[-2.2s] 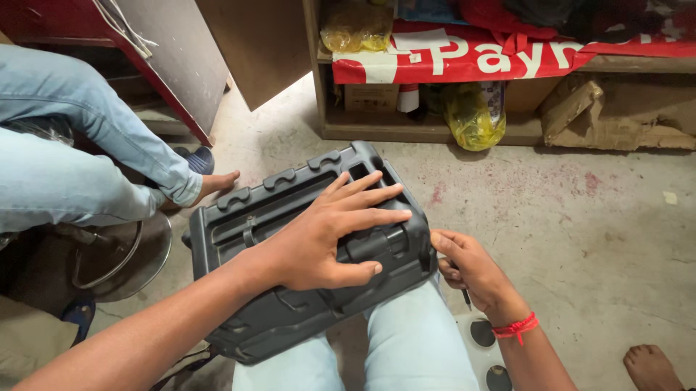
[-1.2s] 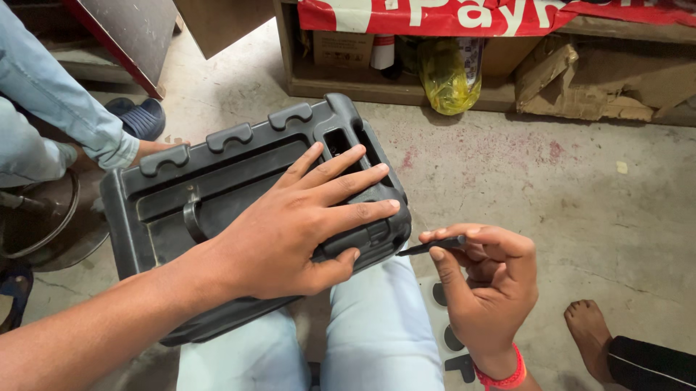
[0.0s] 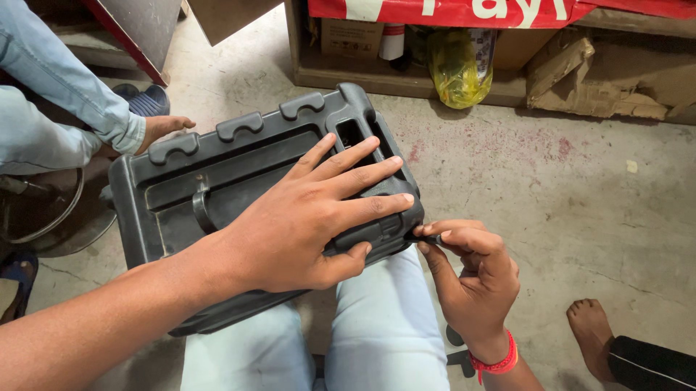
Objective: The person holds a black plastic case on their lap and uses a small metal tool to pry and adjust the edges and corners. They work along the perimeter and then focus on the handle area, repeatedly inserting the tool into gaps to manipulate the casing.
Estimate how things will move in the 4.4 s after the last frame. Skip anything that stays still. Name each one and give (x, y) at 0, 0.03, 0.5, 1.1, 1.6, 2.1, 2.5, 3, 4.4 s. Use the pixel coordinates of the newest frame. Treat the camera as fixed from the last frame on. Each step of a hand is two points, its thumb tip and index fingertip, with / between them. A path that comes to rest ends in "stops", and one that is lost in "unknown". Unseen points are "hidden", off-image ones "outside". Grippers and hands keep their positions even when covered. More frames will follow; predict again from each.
right hand: (424, 245)/(448, 234) (424, 245)/(448, 234) (419, 241)/(431, 229) (422, 238)/(433, 228) (426, 237)/(428, 221) (416, 229)/(433, 221) (420, 242)/(425, 227) (407, 230)/(428, 225) (424, 242)/(423, 228)

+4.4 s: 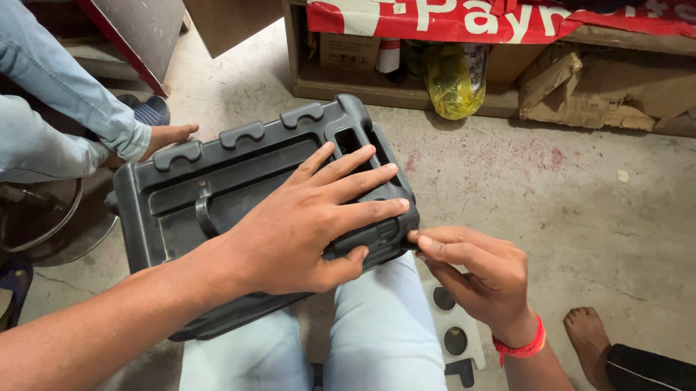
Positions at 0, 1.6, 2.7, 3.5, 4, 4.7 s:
small black screwdriver: (420, 248) (420, 244) (424, 237) (414, 243) (416, 241) (514, 233)
right hand: (421, 250)/(420, 236) (411, 243)/(428, 235) (407, 239)/(427, 232) (410, 247)/(416, 230) (404, 241)/(422, 235) (509, 194)/(508, 182)

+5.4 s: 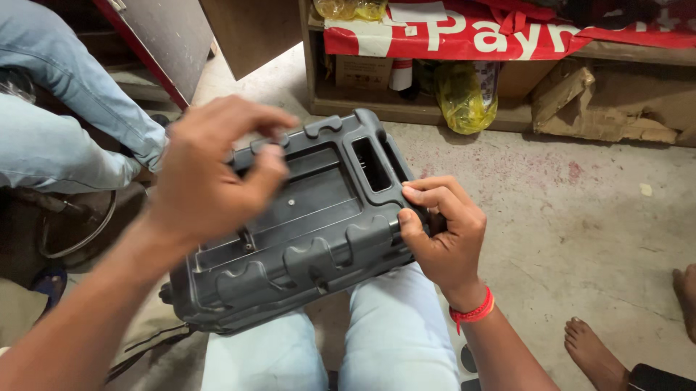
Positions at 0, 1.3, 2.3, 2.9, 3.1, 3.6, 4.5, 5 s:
black plastic case: (299, 222) (335, 232) (328, 245) stops
small black screwdriver: (435, 222) (485, 197) (353, 231) (309, 302) (331, 287) (353, 248) (332, 258) (332, 257)
left hand: (271, 160)/(287, 133) (277, 230)/(280, 217) (281, 232)/(267, 181) (277, 239)/(267, 192) (280, 237)/(268, 191) (282, 232)/(269, 188) stops
right hand: (407, 210)/(410, 197) (447, 199)/(455, 161) (355, 233)/(355, 211) (338, 276)/(331, 263) (350, 270)/(341, 256) (360, 248)/(356, 224) (327, 264)/(313, 259) (334, 268)/(333, 248)

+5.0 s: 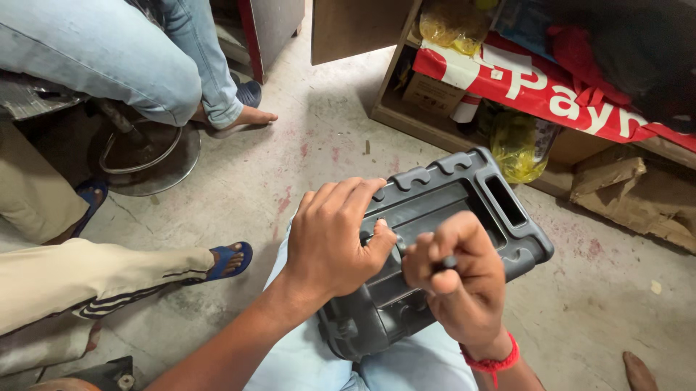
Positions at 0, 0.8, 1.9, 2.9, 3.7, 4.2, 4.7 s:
small black screwdriver: (444, 264) (440, 274) (419, 269) (432, 255) (438, 248) (429, 253) (433, 267)
left hand: (384, 227)/(381, 184) (382, 227)/(379, 184) (374, 223)/(374, 179) (375, 208)/(377, 175) (374, 195)/(376, 167) (372, 213)/(375, 177) (372, 221)/(374, 182)
right hand: (452, 274)/(439, 256) (428, 273)/(426, 258) (417, 272)/(427, 254) (435, 240)/(456, 232) (434, 240)/(461, 228) (432, 259)/(443, 235) (425, 282)/(444, 248)

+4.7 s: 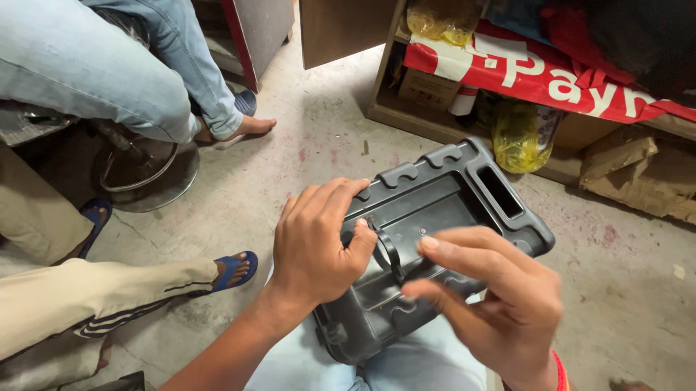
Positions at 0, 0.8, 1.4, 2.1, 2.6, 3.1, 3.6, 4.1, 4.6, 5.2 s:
right hand: (418, 283)/(433, 247) (411, 285)/(432, 253) (433, 279)/(453, 248) (437, 266)/(453, 249) (443, 276)/(452, 254) (432, 270)/(445, 256) (422, 284)/(446, 256) (434, 264)/(465, 249) (440, 274)/(467, 253) (418, 278)/(434, 261)

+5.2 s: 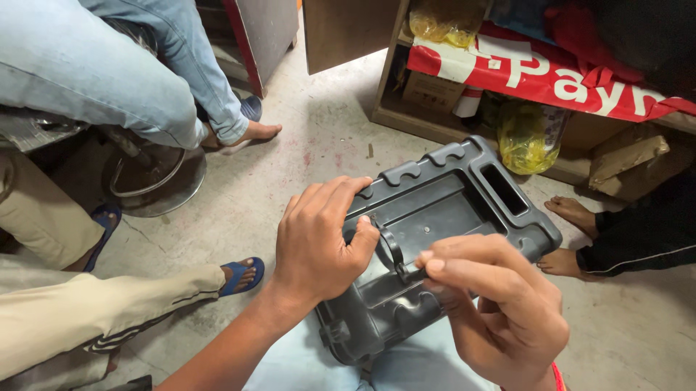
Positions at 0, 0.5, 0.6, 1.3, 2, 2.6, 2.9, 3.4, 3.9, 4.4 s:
small black screwdriver: (420, 275) (433, 262) (431, 270) (426, 230) (426, 220) (403, 158) (399, 159) (396, 160) (396, 161) (390, 166)
left hand: (365, 222)/(366, 181) (363, 218)/(365, 181) (362, 218)/(365, 181) (364, 206)/(365, 175) (370, 200)/(369, 174) (352, 185)/(361, 168) stops
right hand: (422, 277)/(439, 259) (439, 271)/(453, 248) (415, 274)/(441, 244) (421, 226)/(436, 198) (428, 208)/(444, 177) (409, 143)/(430, 120) (403, 147)/(422, 124) (397, 149)/(415, 124) (397, 150)/(414, 128) (385, 153)/(407, 139)

